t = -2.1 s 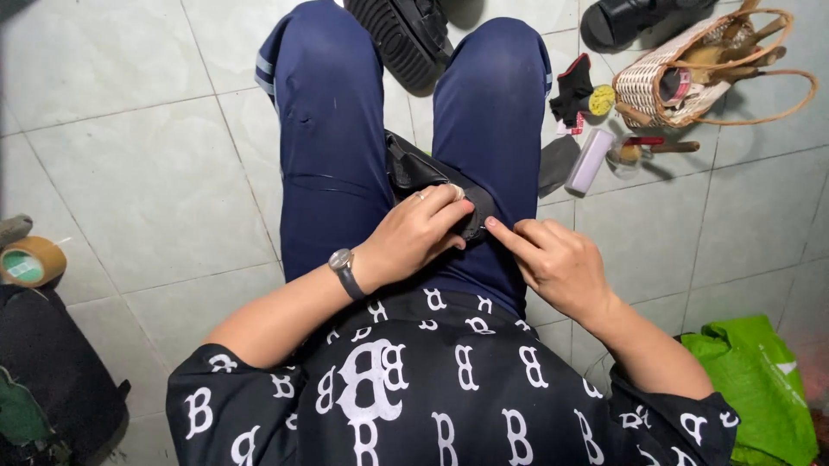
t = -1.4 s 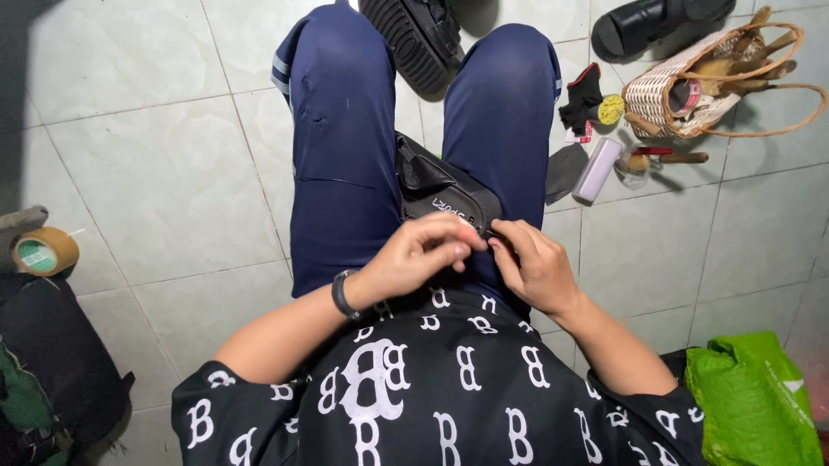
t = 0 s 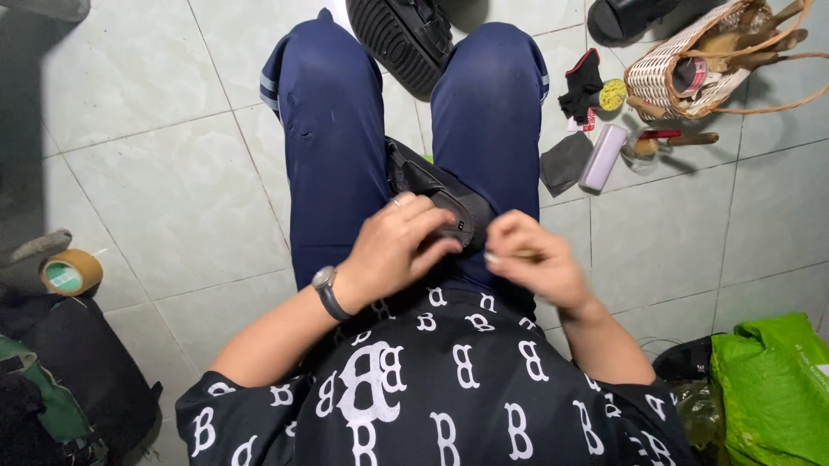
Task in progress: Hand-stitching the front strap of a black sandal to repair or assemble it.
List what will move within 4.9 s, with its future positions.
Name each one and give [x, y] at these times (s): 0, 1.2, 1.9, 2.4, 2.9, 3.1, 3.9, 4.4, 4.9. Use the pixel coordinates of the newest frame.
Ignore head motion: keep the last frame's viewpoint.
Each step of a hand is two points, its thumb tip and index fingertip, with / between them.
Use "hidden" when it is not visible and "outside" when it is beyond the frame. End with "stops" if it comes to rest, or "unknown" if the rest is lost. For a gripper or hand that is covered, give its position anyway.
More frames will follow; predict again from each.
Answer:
wooden-handled stitching awl: hidden [516, 249] [487, 238] [489, 252] [514, 258] [519, 260] [490, 248] [490, 250] [491, 270]
black sewing thread: hidden [385, 213] [333, 153] [352, 163] [360, 162] [346, 156] [431, 240] [430, 240] [444, 265]
left hand: [457, 243]/[453, 224] [364, 188]/[373, 182] [465, 252]/[446, 219] [464, 254]/[458, 228] [439, 245]/[438, 209] [453, 264]/[455, 214] [445, 254]/[448, 217] [444, 253]/[448, 216] [456, 278]/[461, 241]
right hand: [486, 265]/[492, 262] [514, 246]/[500, 230] [493, 243]/[481, 228] [486, 250]/[473, 229] [489, 260]/[486, 253] [493, 262]/[493, 265] [488, 249]/[480, 233] [489, 252]/[482, 235] [477, 267]/[465, 264]

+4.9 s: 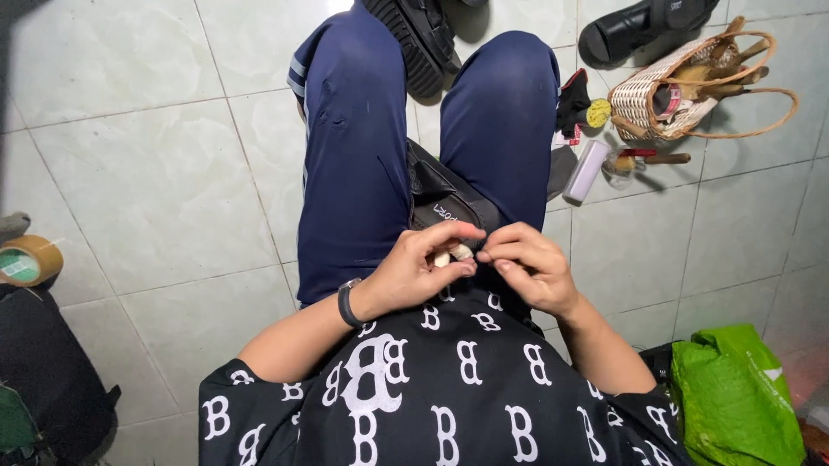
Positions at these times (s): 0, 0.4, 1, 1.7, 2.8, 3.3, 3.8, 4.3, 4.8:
wooden-handled stitching awl: [509, 263] [578, 246] [518, 248] [506, 236] [494, 240] [542, 248] [508, 256] [588, 232] [545, 251]
black sewing thread: [464, 256] [516, 235] [481, 218] hidden [359, 208] [358, 203] [451, 248] [529, 215] [484, 211]
left hand: [477, 269]/[483, 233] [456, 230]/[440, 226] [468, 241]/[484, 259] [237, 142]/[217, 92] [469, 244]/[462, 220] [472, 240]/[478, 220] [468, 265]/[473, 216] [438, 200]/[429, 212] [446, 241]/[443, 211]
right hand: [495, 259]/[484, 256] [602, 237]/[596, 252] [509, 232]/[497, 209] [519, 236]/[495, 225] [493, 245]/[485, 226] [536, 260]/[521, 228] [483, 256]/[473, 252] [609, 202]/[597, 226] [519, 253]/[519, 209]

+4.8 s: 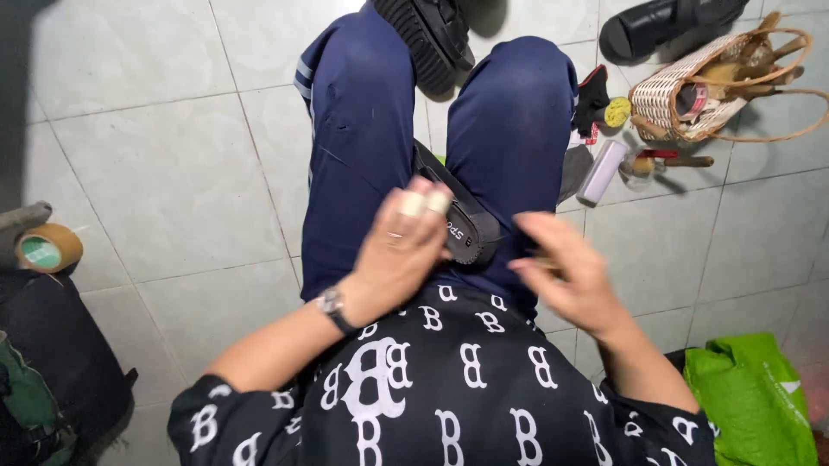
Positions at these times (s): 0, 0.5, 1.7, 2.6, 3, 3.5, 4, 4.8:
black leather sandal: [456, 210] [451, 203] [435, 189] [430, 199] [448, 208] [455, 228] [446, 220] [443, 212]
wooden-handled stitching awl: [547, 263] [507, 244] [521, 272] [489, 289] [490, 301] [507, 316] [498, 300] [489, 288]
black sewing thread: [485, 221] [442, 216] [333, 226] hidden hidden [382, 219] [378, 217] [376, 211]
left hand: [447, 248]/[443, 219] [438, 189]/[445, 206] [485, 275]/[487, 236] [446, 288]/[454, 285] [461, 296]/[465, 272] [460, 296]/[468, 260] [454, 299]/[468, 251] [465, 293]/[481, 248]
right hand: [521, 263]/[521, 220] [500, 232]/[488, 223] [516, 265]/[504, 258] [480, 288]/[474, 271] [492, 297]/[477, 275] [491, 314]/[483, 303] [492, 307]/[485, 280] [484, 291]/[485, 271]

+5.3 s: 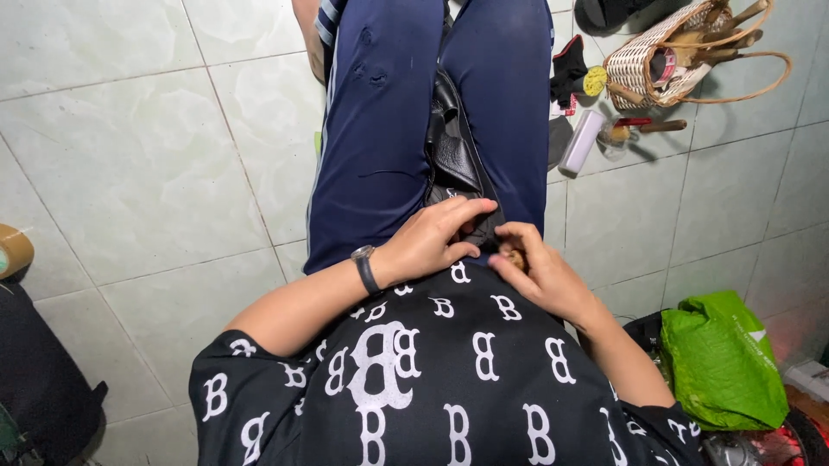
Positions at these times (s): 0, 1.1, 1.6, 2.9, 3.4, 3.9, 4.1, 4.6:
black leather sandal: [457, 155] [476, 157] [477, 158] [471, 164] [468, 167] [475, 167] [474, 169] [472, 161]
wooden-handled stitching awl: [513, 256] [536, 253] [548, 257] [545, 264] [549, 266] [550, 268] [568, 268] [621, 251]
black sewing thread: [383, 173] [524, 244] [507, 256] [509, 257] [502, 254] [506, 260] [511, 260] hidden
left hand: [477, 253]/[496, 202] [483, 237]/[484, 221] [491, 260]/[490, 221] [479, 242]/[471, 224] [476, 242]/[468, 228] [479, 238]/[465, 237] [476, 238]/[460, 242] [357, 189]/[400, 143]
right hand: [499, 263]/[501, 233] [506, 264]/[508, 260] [517, 294]/[529, 248] [512, 265]/[525, 242] [515, 264]/[515, 261] [521, 267]/[515, 247] [532, 262]/[526, 260] [588, 232]/[591, 213]

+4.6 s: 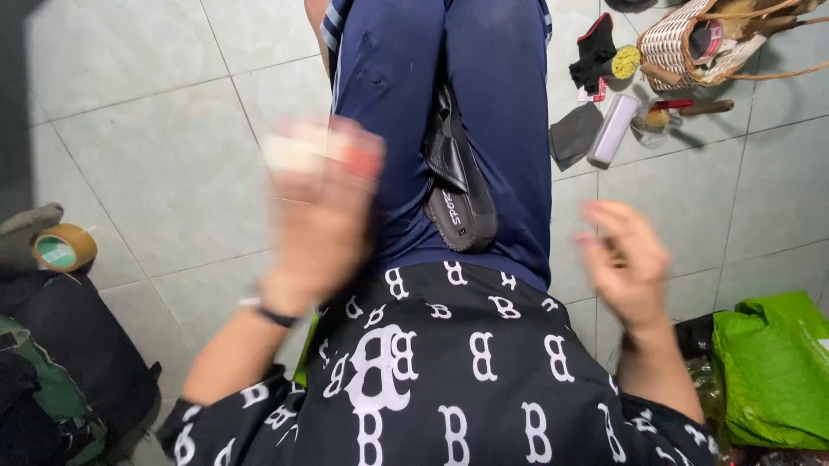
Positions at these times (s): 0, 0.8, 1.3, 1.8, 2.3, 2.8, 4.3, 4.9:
black leather sandal: [456, 168] [456, 168] [456, 156] [457, 116] [439, 135] [440, 143] [459, 153] [461, 152]
wooden-handled stitching awl: [617, 255] [523, 238] [515, 242] [506, 241] [497, 239] [495, 244] [517, 268] [522, 256]
left hand: [338, 194]/[373, 149] [483, 252]/[481, 253] [468, 245]/[464, 206] [475, 241]/[480, 222] [470, 242]/[462, 219] [449, 227]/[457, 221] [465, 287]/[477, 240] [465, 286]/[475, 247]
right hand: [583, 234]/[584, 214] [511, 244]/[497, 213] [522, 236]/[495, 223] [493, 250]/[483, 239] [495, 239]/[483, 225] [485, 241]/[483, 220] [496, 262]/[481, 258] [496, 262]/[491, 257]

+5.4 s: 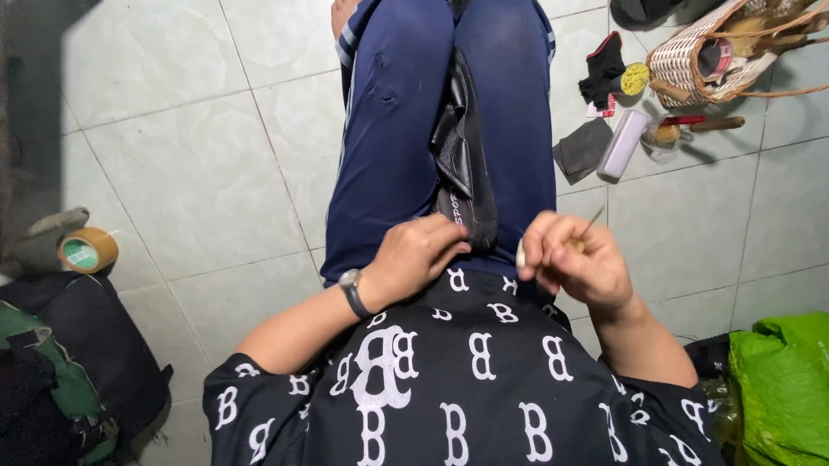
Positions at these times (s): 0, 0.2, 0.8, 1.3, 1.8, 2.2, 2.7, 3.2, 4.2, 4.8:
black leather sandal: [464, 153] [461, 148] [461, 148] [461, 148] [462, 149] [461, 149] [460, 149] [462, 147] [470, 166] [473, 169]
wooden-handled stitching awl: [576, 242] [630, 245] [515, 251] [516, 236] [510, 236] [493, 236] [493, 238] hidden hidden hidden
black sewing thread: [508, 251] [526, 238] [468, 219] [409, 211] [362, 205] [404, 216] [450, 229] hidden hidden [442, 246]
left hand: [467, 245]/[463, 238] [414, 208]/[419, 220] [462, 252]/[478, 267] [479, 264]/[481, 261] [470, 248]/[464, 208] [474, 241]/[464, 226] [462, 236]/[455, 216] [475, 241]/[475, 196] [471, 258]/[475, 219] [436, 257]/[432, 258]
right hand: [555, 246]/[550, 262] [594, 263]/[603, 241] [509, 232]/[487, 214] [505, 248]/[491, 212] [519, 231]/[492, 221] [495, 238]/[490, 226] [490, 241]/[480, 223] [574, 258]/[536, 222] [593, 309]/[579, 271] [529, 256]/[516, 217]

